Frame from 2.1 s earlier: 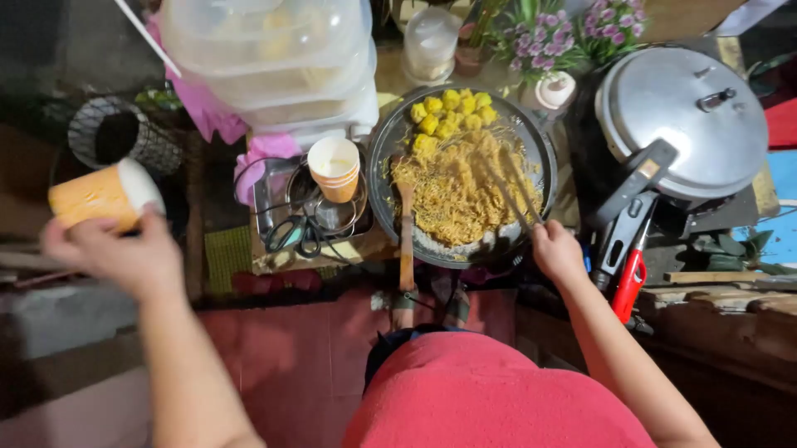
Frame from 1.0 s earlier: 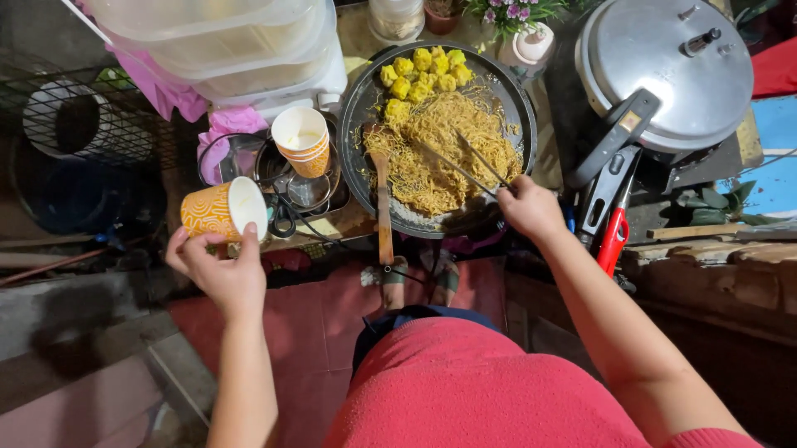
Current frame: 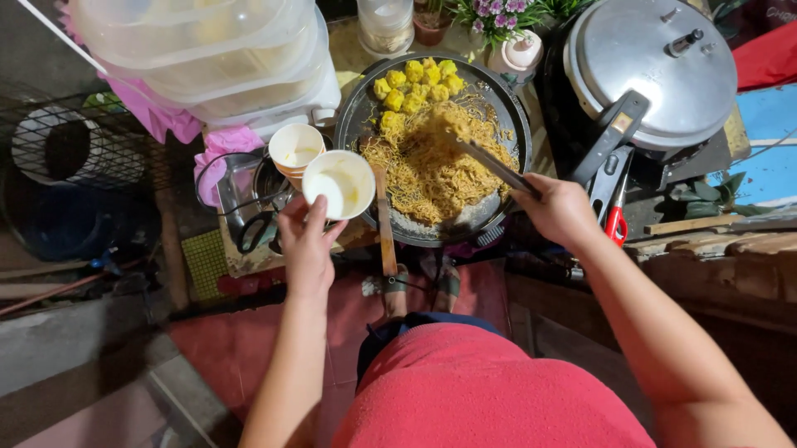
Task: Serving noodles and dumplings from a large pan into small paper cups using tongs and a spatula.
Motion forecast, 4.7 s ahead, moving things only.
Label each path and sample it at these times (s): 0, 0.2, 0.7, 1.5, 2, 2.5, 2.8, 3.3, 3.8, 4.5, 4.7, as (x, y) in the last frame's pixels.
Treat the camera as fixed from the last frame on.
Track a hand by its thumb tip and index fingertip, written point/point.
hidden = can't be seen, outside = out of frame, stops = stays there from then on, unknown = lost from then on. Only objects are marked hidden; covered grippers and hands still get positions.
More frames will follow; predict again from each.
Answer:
orange patterned paper cup: (336, 187) (361, 164) (439, 132) (443, 134) (396, 143) (371, 165) (360, 169) (384, 159) (450, 134) (447, 146) (446, 145)
metal tongs: (494, 167) (515, 152) (577, 111) (517, 143) (507, 173) (465, 202) (477, 196) (521, 179) (564, 150) (527, 158) (538, 155)
left hand: (322, 193)/(302, 199) (348, 164)/(327, 170) (419, 132)/(416, 134) (419, 135)/(419, 138) (375, 139)/(370, 148) (346, 165)/(343, 172) (335, 168)/(333, 174) (363, 157)/(352, 162) (428, 134)/(437, 137) (422, 145)/(424, 151) (420, 147)/(421, 151)
right hand: (517, 197)/(523, 178) (552, 196)/(555, 172) (617, 169)/(632, 141) (573, 171)/(572, 136) (527, 226)/(538, 214) (485, 235)/(492, 220) (493, 226)/(502, 213) (558, 224)/(562, 205) (601, 209)/(611, 187) (585, 177)/(595, 148) (607, 166)/(614, 142)

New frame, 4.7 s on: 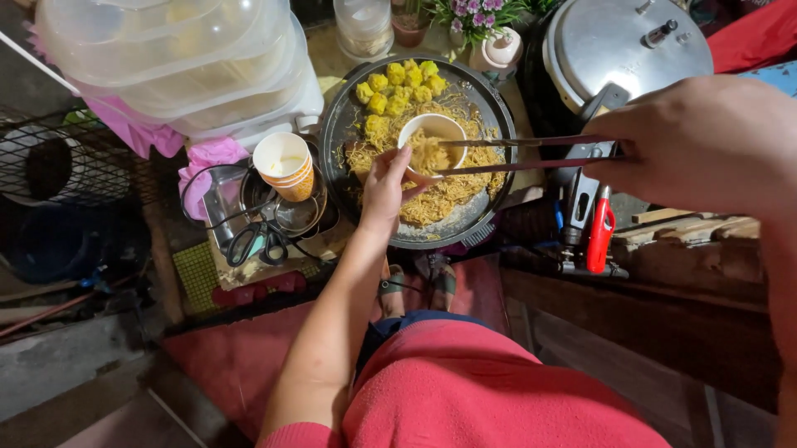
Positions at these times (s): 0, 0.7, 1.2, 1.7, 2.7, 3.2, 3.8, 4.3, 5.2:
orange patterned paper cup: (432, 147) (384, 148) (328, 207) (320, 204) (311, 194) (322, 184) (389, 132) (427, 126) (353, 175)
metal tongs: (523, 153) (513, 124) (473, 131) (463, 122) (467, 114) (479, 117) (498, 126) (499, 155) (463, 105)
yellow dumpling: hidden hidden (434, 83) (434, 83) (426, 66) (440, 69) (446, 51) (436, 104) (367, 165)
left hand: (406, 151)/(408, 154) (356, 157)/(360, 155) (302, 216)/(309, 223) (291, 212)/(295, 220) (278, 199)/(284, 206) (292, 189)/(299, 198) (362, 128)/(364, 139) (401, 126)/(403, 132) (326, 176)/(328, 181)
right hand: (590, 161)/(597, 137) (559, 180)/(551, 184) (484, 166)/(501, 164) (474, 156)/(488, 152) (483, 135)/(479, 151) (496, 142)/(489, 154) (528, 158)/(522, 174) (543, 204)/(551, 196) (481, 122)/(479, 138)

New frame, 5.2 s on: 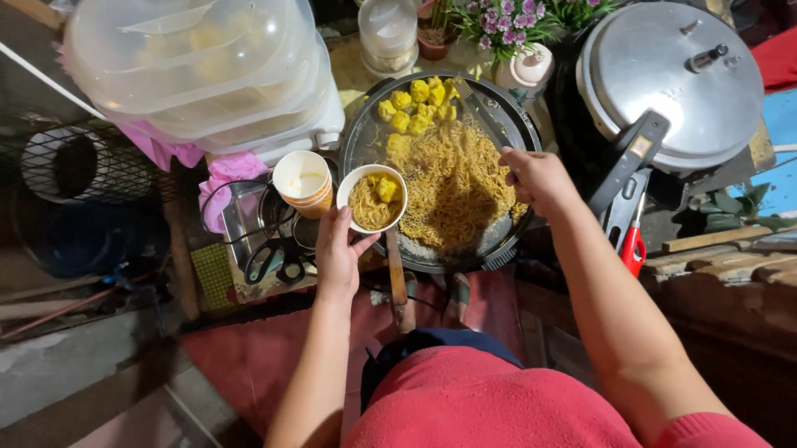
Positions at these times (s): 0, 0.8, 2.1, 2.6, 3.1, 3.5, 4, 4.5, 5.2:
orange patterned paper cup: (372, 199) (368, 191) (234, 55) (114, 24) (116, 49) stops
orange patterned paper cup: (301, 177) (301, 177) (301, 177) (301, 177) (301, 177) (302, 178) (297, 190) (273, 179) (274, 199)
metal tongs: (488, 128) (497, 128) (538, 188) (521, 213) (518, 205) (532, 213) (481, 190) (459, 193) (524, 222)
yellow dumpling: (387, 189) (382, 180) (256, 41) hidden hidden hidden hidden hidden hidden
yellow dumpling: (452, 90) (458, 82) (215, 78) hidden hidden hidden hidden hidden hidden
left hand: (345, 204)/(347, 206) (338, 193)/(340, 193) (180, 76)/(203, 68) (25, 2)/outside (16, 63)/outside (275, 185)/(265, 188) (268, 193)/(265, 194) (251, 200)/(249, 199) (251, 217)/(249, 219)
right hand: (507, 148)/(504, 163) (521, 155)/(518, 163) (572, 235)/(550, 232) (551, 253)/(534, 250) (545, 250)/(534, 249) (548, 257)/(555, 247) (493, 234)/(506, 218) (478, 234)/(486, 210) (544, 263)/(555, 244)

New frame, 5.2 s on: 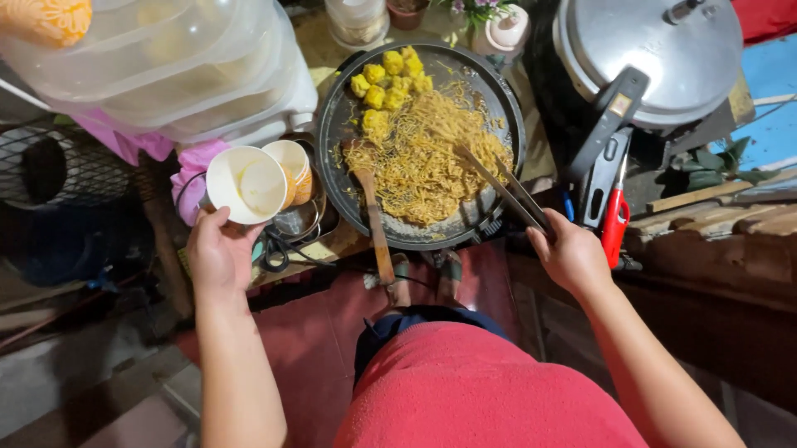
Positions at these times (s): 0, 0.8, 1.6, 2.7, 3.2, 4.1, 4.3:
orange patterned paper cup: (248, 185) (273, 173) (395, 131) (403, 139) (364, 154) (381, 149) (403, 145)
metal tongs: (508, 193) (483, 188) (526, 145) (518, 137) (495, 211) (549, 171) (568, 167)
left hand: (225, 206)/(223, 208) (247, 195)/(246, 192) (378, 145)/(375, 153) (379, 155)/(372, 154) (345, 166)/(335, 169) (362, 164)/(354, 166) (385, 159)/(384, 160)
right hand: (531, 233)/(540, 213) (499, 232)/(508, 217) (574, 206)/(584, 179) (575, 193)/(595, 172) (511, 254)/(519, 242) (583, 236)/(585, 215) (603, 234)/(607, 209)

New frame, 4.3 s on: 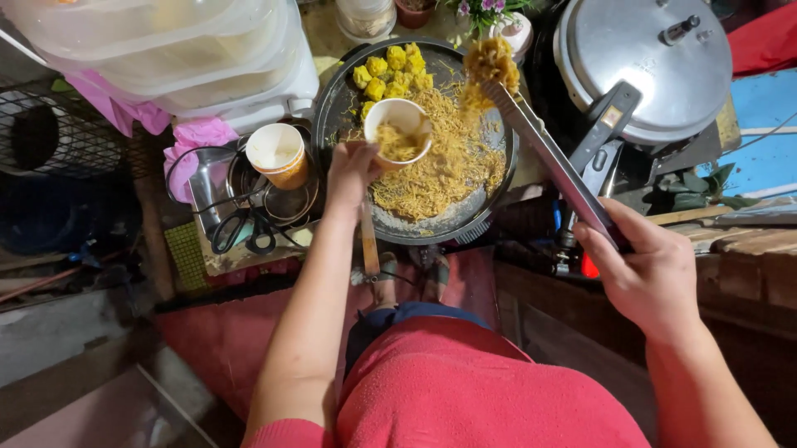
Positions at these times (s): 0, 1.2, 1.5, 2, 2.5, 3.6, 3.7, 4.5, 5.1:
orange patterned paper cup: (397, 133) (436, 141) (440, 143) (423, 142) (365, 152) (342, 148) (342, 147) (367, 130) (428, 111)
metal tongs: (554, 164) (519, 138) (530, 145) (571, 126) (496, 156) (462, 124) (463, 125) (481, 119) (490, 160)
yellow dumpling: hidden hidden hidden hidden (419, 80) (418, 72) (419, 73) (439, 45) (433, 92)
left hand: (378, 145)/(377, 147) (406, 151)/(405, 153) (410, 150)/(407, 155) (395, 153)/(395, 155) (342, 161)/(340, 162) (316, 157)/(313, 159) (316, 156)/(312, 158) (342, 134)/(337, 140) (402, 116)/(396, 123)
right hand: (582, 232)/(588, 208) (649, 152)/(583, 105) (653, 144)/(597, 107) (646, 166)/(646, 138) (516, 205)/(520, 202) (483, 160)/(498, 149) (485, 161)/(499, 149) (502, 164)/(506, 158) (522, 215)/(534, 194)

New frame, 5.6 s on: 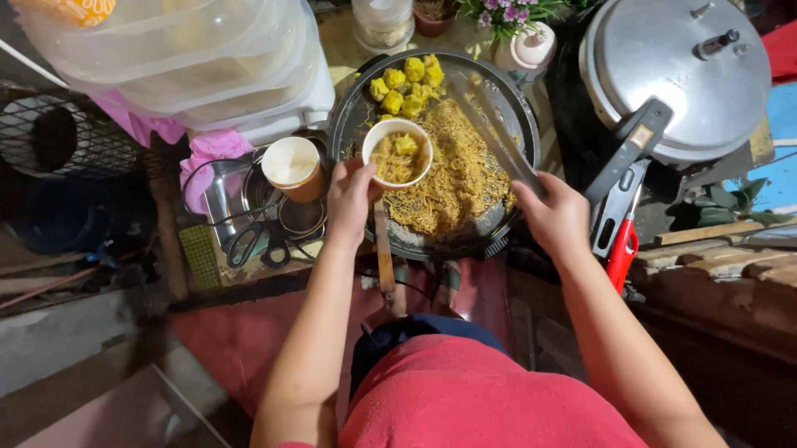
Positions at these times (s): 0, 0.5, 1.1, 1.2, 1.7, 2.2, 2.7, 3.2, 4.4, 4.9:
orange patterned paper cup: (397, 153) (363, 175) (378, 164) (386, 159) (429, 139) (379, 157) (353, 180) (367, 170) (415, 153) (441, 156)
metal tongs: (498, 139) (469, 121) (489, 118) (492, 123) (507, 189) (510, 183) (469, 160) (497, 199) (556, 182) (526, 215)
yellow dumpling: (405, 146) (369, 166) (385, 156) (392, 150) (390, 150) (389, 151) (360, 175) (375, 164) (422, 148) hidden
yellow dumpling: (433, 76) (426, 76) (447, 60) (449, 63) (426, 130) (361, 152) (334, 178) (350, 166) (397, 148) (424, 149)
left hand: (379, 160)/(371, 162) (340, 185)/(335, 185) (354, 174)/(350, 175) (364, 166)/(359, 168) (403, 147)/(397, 150) (356, 170)/(351, 170) (328, 193)/(322, 197) (341, 184)/(336, 184) (388, 168)/(388, 162) (413, 166)/(410, 164)
right hand: (518, 184)/(532, 174) (489, 161)/(502, 149) (511, 169)/(522, 161) (517, 183)/(526, 172) (540, 244)/(557, 220) (523, 226)/(531, 222) (493, 204)/(502, 189) (519, 245)/(530, 232) (581, 254)/(592, 230) (571, 250)/(574, 224)

